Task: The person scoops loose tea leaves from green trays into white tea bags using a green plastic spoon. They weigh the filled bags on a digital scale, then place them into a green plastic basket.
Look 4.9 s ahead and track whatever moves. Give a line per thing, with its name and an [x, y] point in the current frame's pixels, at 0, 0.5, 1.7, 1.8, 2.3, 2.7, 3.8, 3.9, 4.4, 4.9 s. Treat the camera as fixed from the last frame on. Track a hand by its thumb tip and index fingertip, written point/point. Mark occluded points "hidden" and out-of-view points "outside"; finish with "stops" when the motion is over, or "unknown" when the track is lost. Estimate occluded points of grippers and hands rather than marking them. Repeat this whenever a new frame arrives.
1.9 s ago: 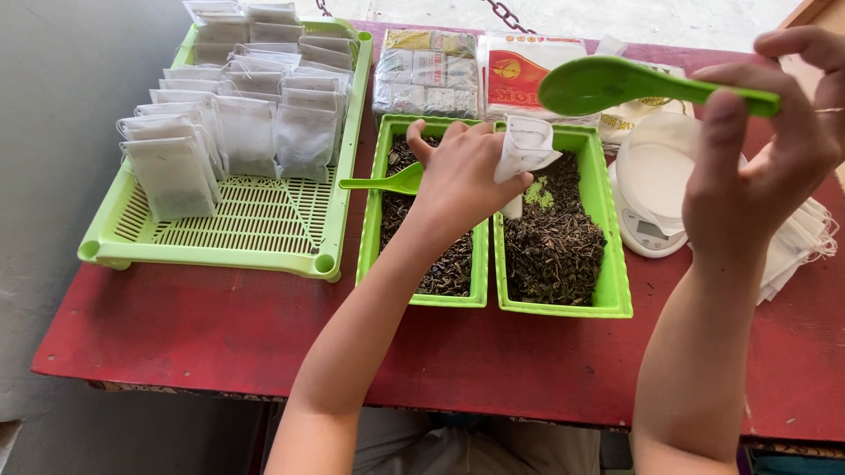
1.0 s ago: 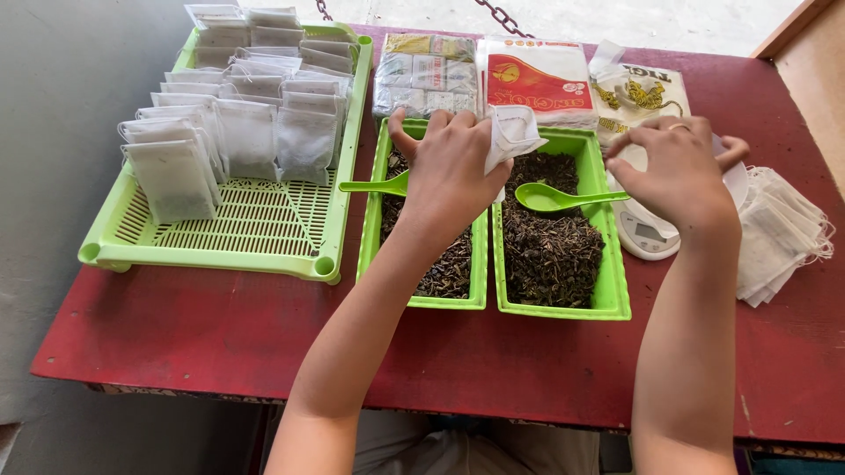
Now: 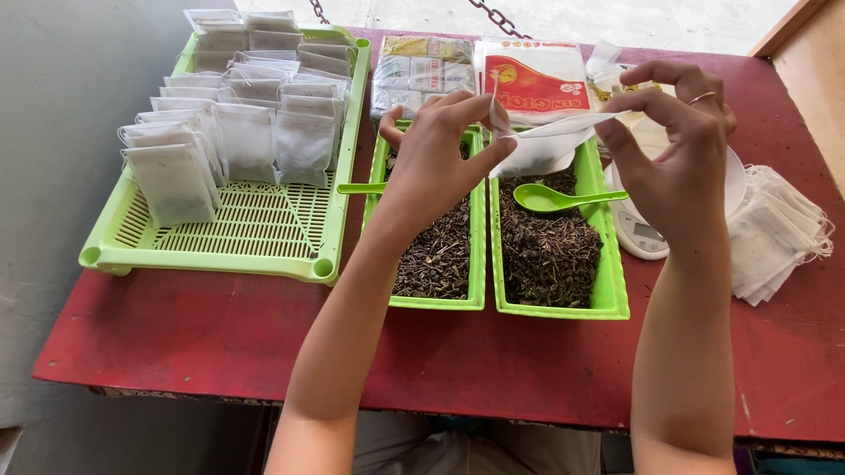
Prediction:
white tea bag with tea leaves: [541, 145] [542, 141] [553, 146] [553, 147] [563, 122] [568, 116] [550, 138] [552, 137] [552, 140] [534, 143]
left hand: [513, 143]/[505, 137] [538, 208]/[512, 185] [524, 196]/[502, 197] [526, 194]/[500, 199] [534, 178]/[520, 178] [548, 164]/[523, 163] [511, 194]/[509, 179] [519, 195]/[510, 177] [534, 194]/[518, 189] [524, 172]/[509, 163]
right hand: [599, 118]/[604, 116] [591, 129]/[602, 120] [593, 120]/[594, 117] [595, 120]/[598, 122] [558, 174]/[561, 143] [555, 172]/[552, 151] [542, 174]/[541, 168] [541, 169]/[541, 161] [535, 177]/[543, 159] [523, 179]/[525, 161]

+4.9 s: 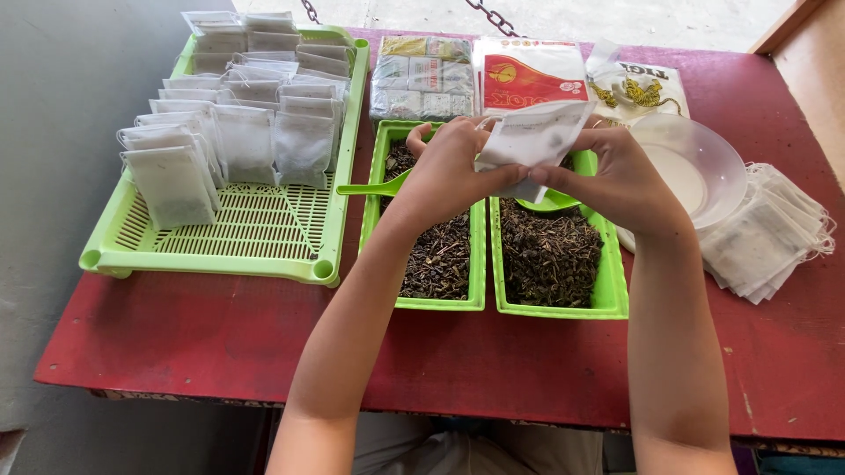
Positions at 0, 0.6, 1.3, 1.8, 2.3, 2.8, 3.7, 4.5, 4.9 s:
green plastic spoon: [560, 202] [560, 202] [560, 202] [560, 202] [560, 202] [560, 202] [560, 202] [563, 200] [579, 182]
white tea bag with tea leaves: [535, 142] [546, 137] [552, 167] [533, 160] [530, 171] [526, 176] [528, 170] [506, 159] [506, 160]
left hand: [524, 172]/[509, 163] [525, 168]/[517, 168] [544, 181]/[512, 126] [523, 148]/[512, 144] [535, 164]/[518, 138] [524, 150]/[518, 146] [539, 231]/[531, 177] [475, 187]/[473, 155] [479, 189]/[472, 154]
right hand: [524, 179]/[525, 161] [544, 172]/[546, 154] [548, 148]/[572, 147] [611, 109]/[558, 126] [548, 152]/[558, 140] [545, 159]/[555, 141] [559, 161]/[575, 145] [581, 205]/[584, 201] [597, 169]/[604, 173]

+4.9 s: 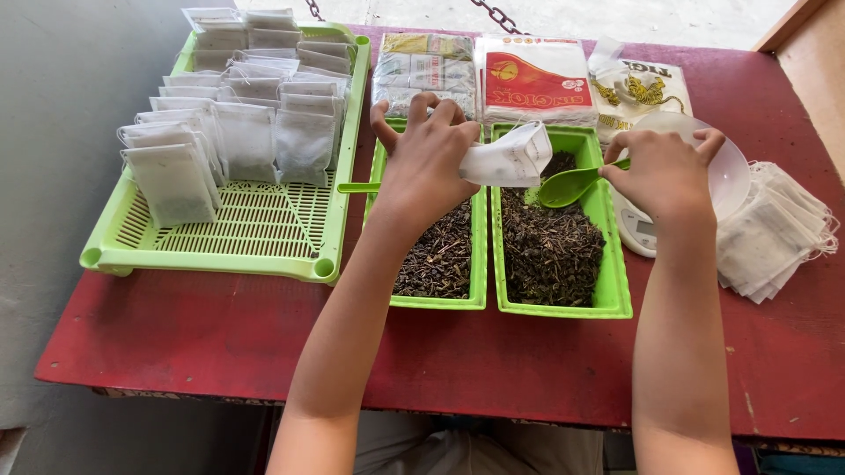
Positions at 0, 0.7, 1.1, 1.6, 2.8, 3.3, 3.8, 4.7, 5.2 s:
green plastic spoon: [580, 181] [573, 162] [562, 172] [589, 162] [586, 173] [619, 153] [606, 121] [580, 178] [564, 196]
white tea bag with tea leaves: [507, 158] [507, 159] [507, 162] [504, 166] [504, 174] [498, 178] [524, 176] [509, 144] [519, 140]
left hand: [479, 187]/[473, 152] [475, 187]/[474, 153] [471, 187]/[473, 156] [470, 193]/[469, 166] [464, 197]/[469, 173] [462, 203]/[459, 187] [529, 209]/[496, 206] [509, 179]/[486, 164] [521, 170]/[498, 152]
right hand: [598, 168]/[605, 171] [596, 134]/[609, 134] [575, 151]/[582, 149] [622, 135]/[636, 130] [618, 138]/[630, 140] [698, 112]/[695, 114] [680, 93]/[676, 101] [611, 141]/[628, 141] [564, 163]/[569, 146]

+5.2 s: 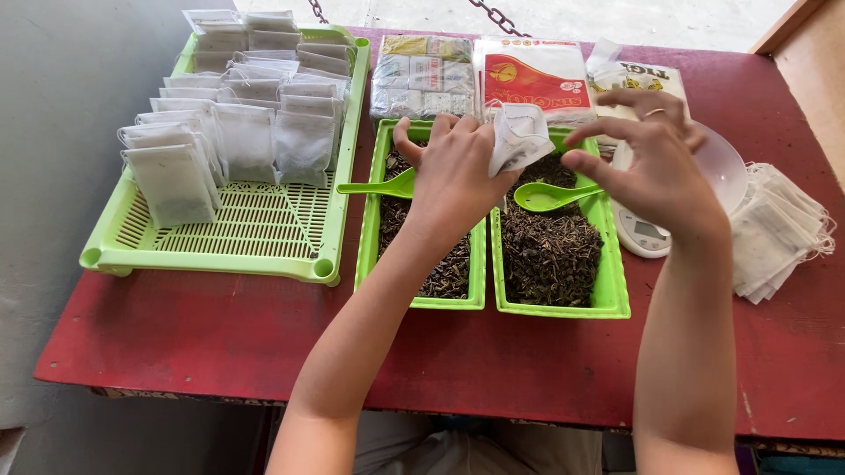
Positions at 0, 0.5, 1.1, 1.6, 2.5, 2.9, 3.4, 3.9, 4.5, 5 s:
white tea bag with tea leaves: [518, 141] [541, 138] [536, 161] [539, 143] [544, 138] [544, 139] [542, 137] [539, 103] [542, 105] [538, 137]
left hand: [519, 171]/[497, 153] [535, 157]/[515, 132] [541, 157]/[531, 157] [521, 132]/[517, 127] [525, 124]/[517, 149] [534, 128]/[529, 144] [519, 118]/[510, 139] [539, 159]/[519, 128] [523, 169]/[510, 154] [512, 151]/[510, 145]
right hand: [562, 164]/[567, 148] [569, 126]/[572, 119] [543, 141]/[556, 145] [575, 122]/[589, 124] [591, 115]/[602, 115] [581, 106]/[591, 110] [585, 110]/[595, 112] [582, 131]/[585, 97] [537, 171]/[531, 146] [539, 154]/[541, 141]

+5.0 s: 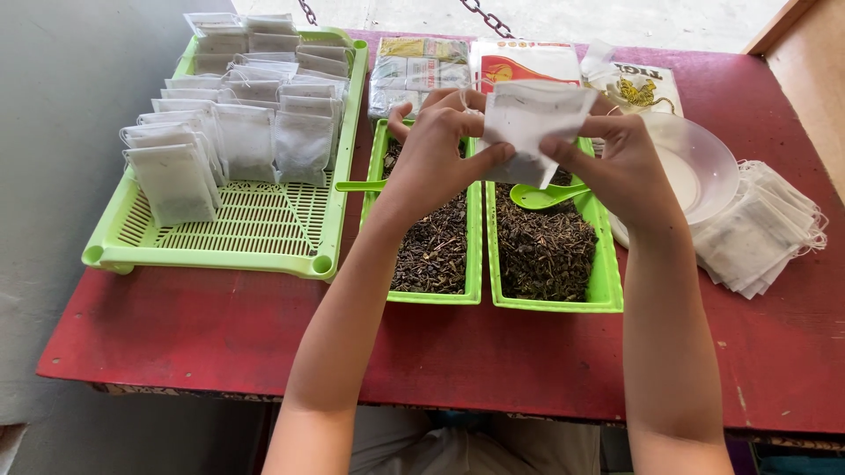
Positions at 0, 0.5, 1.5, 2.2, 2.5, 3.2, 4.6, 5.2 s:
white tea bag with tea leaves: [531, 133] [521, 145] [708, 137] [678, 148] [678, 148] [669, 153] [556, 73] [247, 134]
left hand: [506, 147]/[504, 141] [510, 133]/[497, 136] [681, 104]/[687, 111] [633, 106]/[629, 87] [620, 105]/[612, 104] [658, 110]/[645, 115] [531, 49]/[527, 47] [198, 117]/[198, 116]
right hand: [531, 149]/[534, 137] [549, 132]/[546, 131] [753, 128]/[765, 122] [764, 160]/[762, 150] [772, 175]/[767, 169] [728, 138]/[722, 138] [601, 61]/[611, 54] [263, 124]/[273, 120]

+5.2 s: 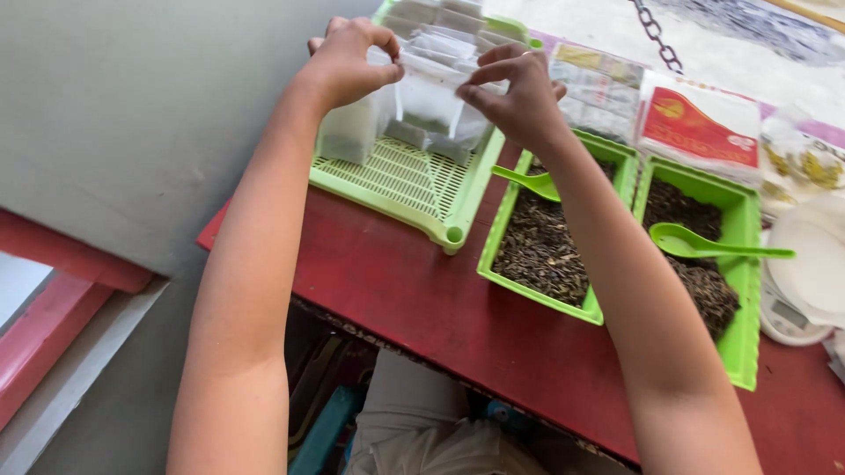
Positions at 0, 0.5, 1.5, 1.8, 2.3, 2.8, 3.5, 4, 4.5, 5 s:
white tea bag with tea leaves: [429, 96] [340, 135] [332, 136] stops
white drawstring tea bag: outside outside outside outside outside outside outside outside [757, 186] [751, 189]
left hand: [401, 69]/[398, 68] [302, 116]/[305, 119] [463, 72]/[469, 76] [687, 109]/[686, 113] outside outside outside outside [720, 141]/[715, 122] [701, 179]/[681, 160]
right hand: [455, 91]/[461, 90] [353, 126]/[358, 127] [506, 93]/[508, 81] [766, 134]/[762, 124] outside outside outside outside [723, 154]/[739, 154] [697, 164]/[712, 168]

